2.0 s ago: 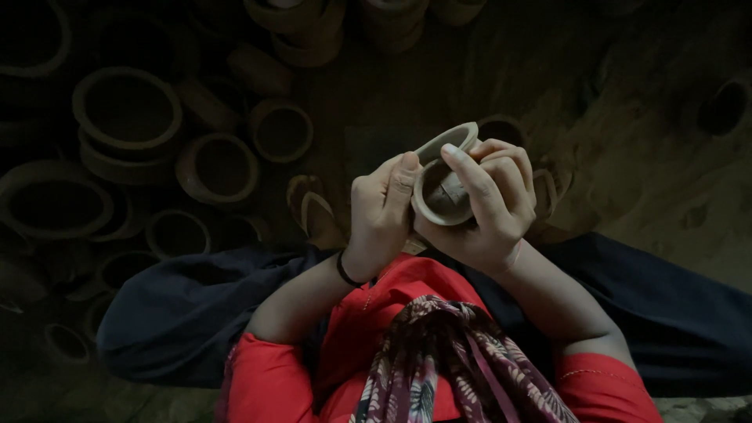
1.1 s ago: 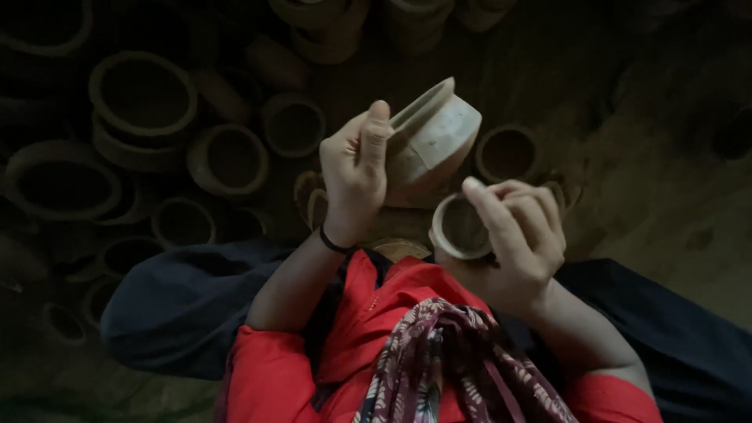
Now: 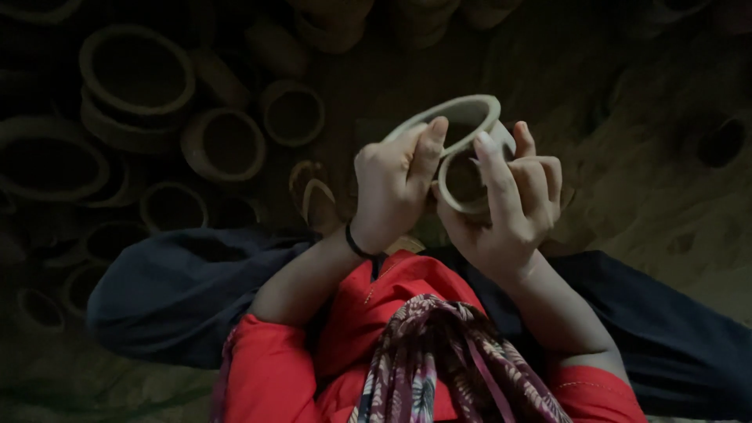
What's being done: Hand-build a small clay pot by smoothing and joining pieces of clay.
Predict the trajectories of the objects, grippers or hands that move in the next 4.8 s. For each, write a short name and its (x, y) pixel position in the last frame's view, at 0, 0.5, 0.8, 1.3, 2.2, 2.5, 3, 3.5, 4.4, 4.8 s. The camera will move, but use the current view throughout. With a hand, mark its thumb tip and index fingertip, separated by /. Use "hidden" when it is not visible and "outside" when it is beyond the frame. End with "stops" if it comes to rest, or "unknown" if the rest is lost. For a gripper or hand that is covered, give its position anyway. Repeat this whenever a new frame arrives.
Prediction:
small clay pot: (451, 143) (463, 161) (462, 158) (461, 160) (457, 165) (439, 155) (495, 182) (451, 156) (443, 155) (480, 181)
small clay ring tool: (470, 181) (476, 199) (473, 197) (469, 216) (497, 151) (463, 173) (449, 143) (477, 174) (467, 183) (461, 184)
left hand: (439, 125)/(436, 153) (423, 109)/(429, 149) (423, 107)/(429, 149) (406, 102)/(422, 134) (435, 158)/(456, 175) (411, 136)/(445, 139) (508, 228)/(479, 230) (433, 143)/(455, 152) (429, 144)/(455, 148) (495, 222)/(469, 228)
right hand: (441, 179)/(482, 139) (443, 194)/(489, 154) (446, 189)/(483, 155) (440, 212)/(481, 185) (484, 149)/(490, 121) (456, 164)/(469, 131) (524, 114)/(512, 102) (471, 157)/(481, 135) (464, 168)/(472, 147) (506, 124)/(487, 123)

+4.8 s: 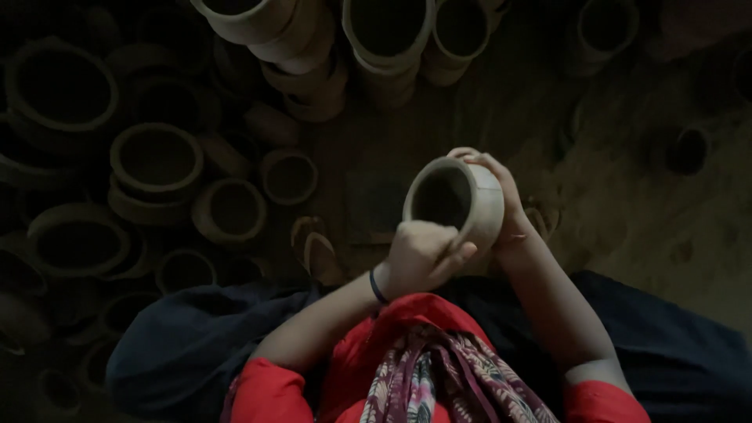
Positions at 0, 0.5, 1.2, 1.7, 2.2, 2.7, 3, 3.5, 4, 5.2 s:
small clay pot: (456, 207) (423, 188) (447, 192) (438, 195) (449, 195) (451, 194) (457, 194) (454, 193) (449, 196) (461, 197)
left hand: (470, 242)/(450, 250) (405, 178)/(434, 182) (436, 192)/(439, 202) (420, 191)/(415, 216) (435, 202)/(449, 191) (434, 199)/(451, 191) (445, 207)/(451, 190) (428, 194)/(434, 186) (434, 207)/(436, 203) (429, 232)/(430, 213)
right hand: (473, 154)/(457, 155) (425, 195)/(432, 174) (462, 168)/(448, 169) (447, 183)/(436, 173) (461, 169)/(443, 174) (461, 177)/(443, 175) (462, 170)/(443, 167) (465, 169)/(442, 169) (451, 176)/(435, 176) (430, 218)/(434, 199)

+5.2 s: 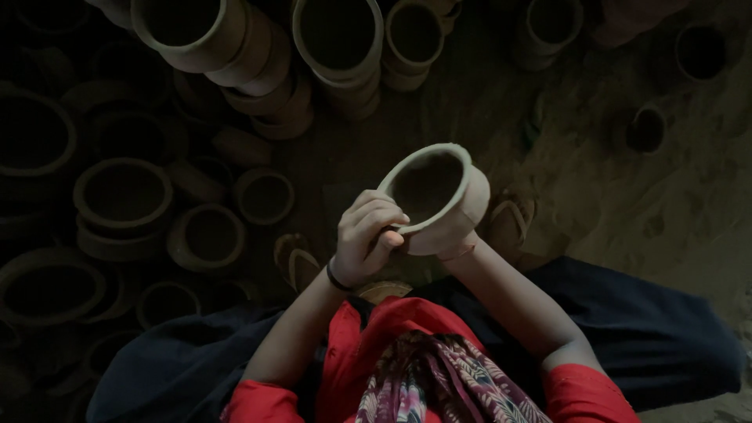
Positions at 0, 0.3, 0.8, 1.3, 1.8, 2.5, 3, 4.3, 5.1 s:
small clay pot: (435, 200) (434, 193) (416, 196) (409, 206) (404, 206) (406, 208) (405, 205) (396, 196) (407, 202)
small clay ring tool: hidden hidden (472, 169) (437, 223) (412, 222) stops
left hand: (403, 238)/(404, 218) (393, 223)/(399, 215) (392, 200)/(392, 215) (375, 195)/(389, 215) (380, 198)/(402, 213) (380, 198)/(394, 228) (376, 197)/(393, 227) (376, 185)/(390, 197) (380, 176)/(379, 207)
right hand: (408, 222)/(410, 203) (430, 205)/(429, 172) (445, 183)/(467, 144) (398, 232)/(442, 183) (391, 215)/(409, 185) (395, 221)/(414, 184) (395, 221)/(410, 187) (396, 230)/(406, 191) (396, 227)/(413, 193)

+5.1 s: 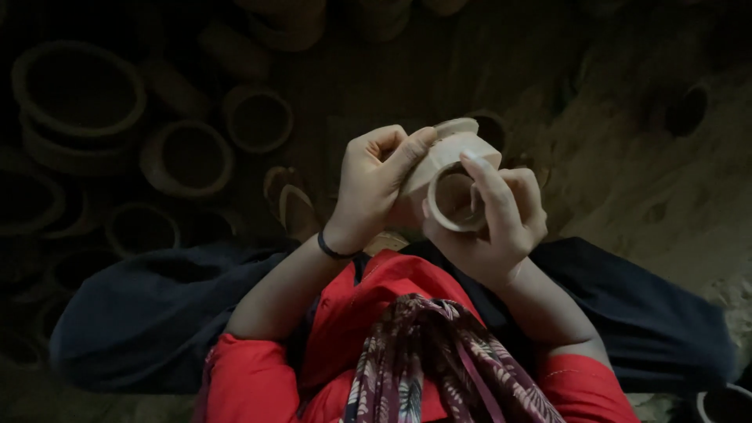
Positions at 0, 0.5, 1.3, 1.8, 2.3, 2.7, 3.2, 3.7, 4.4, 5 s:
small clay pot: (449, 167) (428, 157) (472, 167) (435, 163) (445, 184) (428, 160) (434, 154) (466, 202) (463, 189) (441, 180)
small clay ring tool: (459, 197) (451, 211) (543, 130) (466, 202) (495, 145) (461, 210) (490, 210) (499, 138) (454, 118) (481, 235)
left hand: (424, 132)/(414, 168) (391, 105)/(412, 127) (436, 163)/(437, 187) (407, 148)/(452, 138) (455, 241)/(467, 229) (407, 164)/(448, 149) (414, 180)/(450, 157) (465, 269)/(467, 249) (437, 266)/(450, 251) (373, 178)/(439, 164)
right hand: (433, 194)/(468, 159) (432, 204)/(458, 173) (516, 132)/(525, 101) (442, 199)/(463, 160) (493, 166)/(484, 116) (443, 198)/(461, 165) (471, 196)/(487, 157) (509, 137)/(480, 117) (468, 118)/(441, 113) (443, 237)/(481, 190)

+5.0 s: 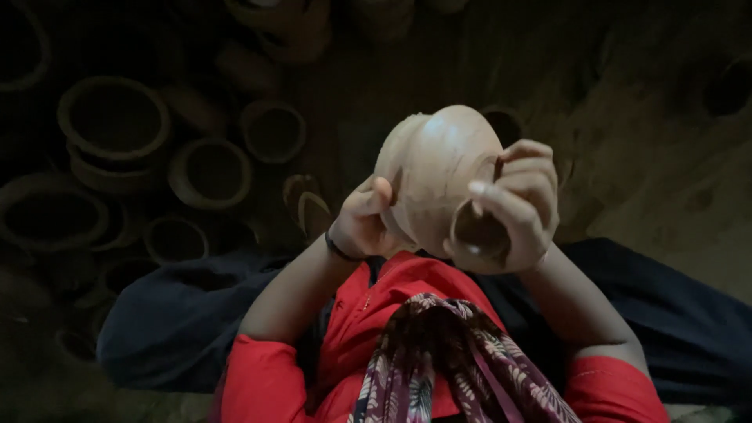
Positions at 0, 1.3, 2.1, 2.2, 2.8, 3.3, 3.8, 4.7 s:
small clay pot: (439, 179) (475, 204) (452, 183) (470, 202) (423, 152) (475, 200) (432, 152) (462, 186)
small clay ring tool: (479, 233) (457, 132) (487, 142) (478, 121) (451, 183) (461, 179) (472, 175) (490, 121)
left hand: (373, 180)/(441, 162) (470, 272)/(475, 262) (445, 212)/(469, 195) (465, 253)/(476, 240) (391, 134)/(441, 125) (482, 266)/(489, 251) (425, 161)/(453, 147) (453, 211)/(469, 210)
right hand: (442, 236)/(476, 188) (480, 138)/(465, 126) (475, 152)/(471, 112) (481, 134)/(468, 113) (433, 176)/(450, 141) (491, 125)/(473, 128) (456, 170)/(469, 138) (479, 138)/(479, 118)

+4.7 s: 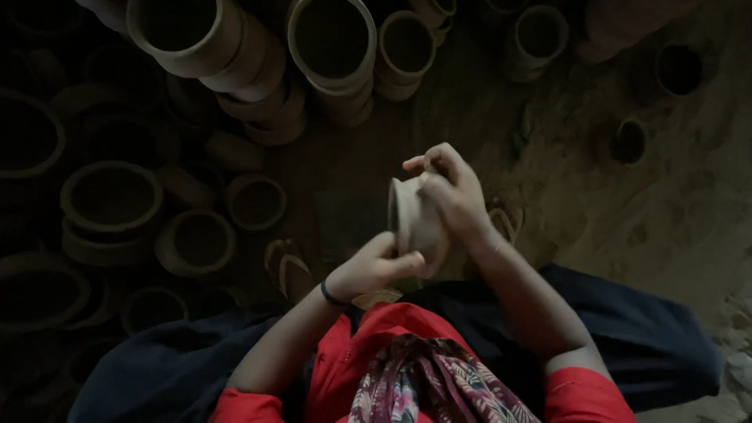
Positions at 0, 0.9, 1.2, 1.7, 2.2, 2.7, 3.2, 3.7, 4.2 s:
small clay pot: (418, 226) (406, 181) (393, 187) (376, 192) (379, 198) (379, 193) (381, 196) (379, 197) (391, 198)
small clay ring tool: (432, 169) (443, 159) (447, 156) (450, 195) (416, 217) (412, 245) (420, 244) (413, 247) (456, 208)
left hand: (414, 248)/(430, 247) (363, 206)/(382, 191) (331, 168)/(365, 162) (322, 181)/(357, 172) (358, 205)/(373, 192) (319, 185)/(358, 177) (327, 189)/(362, 179) (334, 186)/(360, 177) (343, 190)/(369, 180)
right hand: (426, 184)/(424, 168) (417, 163)/(406, 171) (450, 144)/(430, 151) (416, 198)/(450, 151) (383, 219)/(402, 180) (390, 256)/(406, 209) (390, 256)/(408, 209) (386, 245)/(397, 213) (412, 228)/(429, 177)

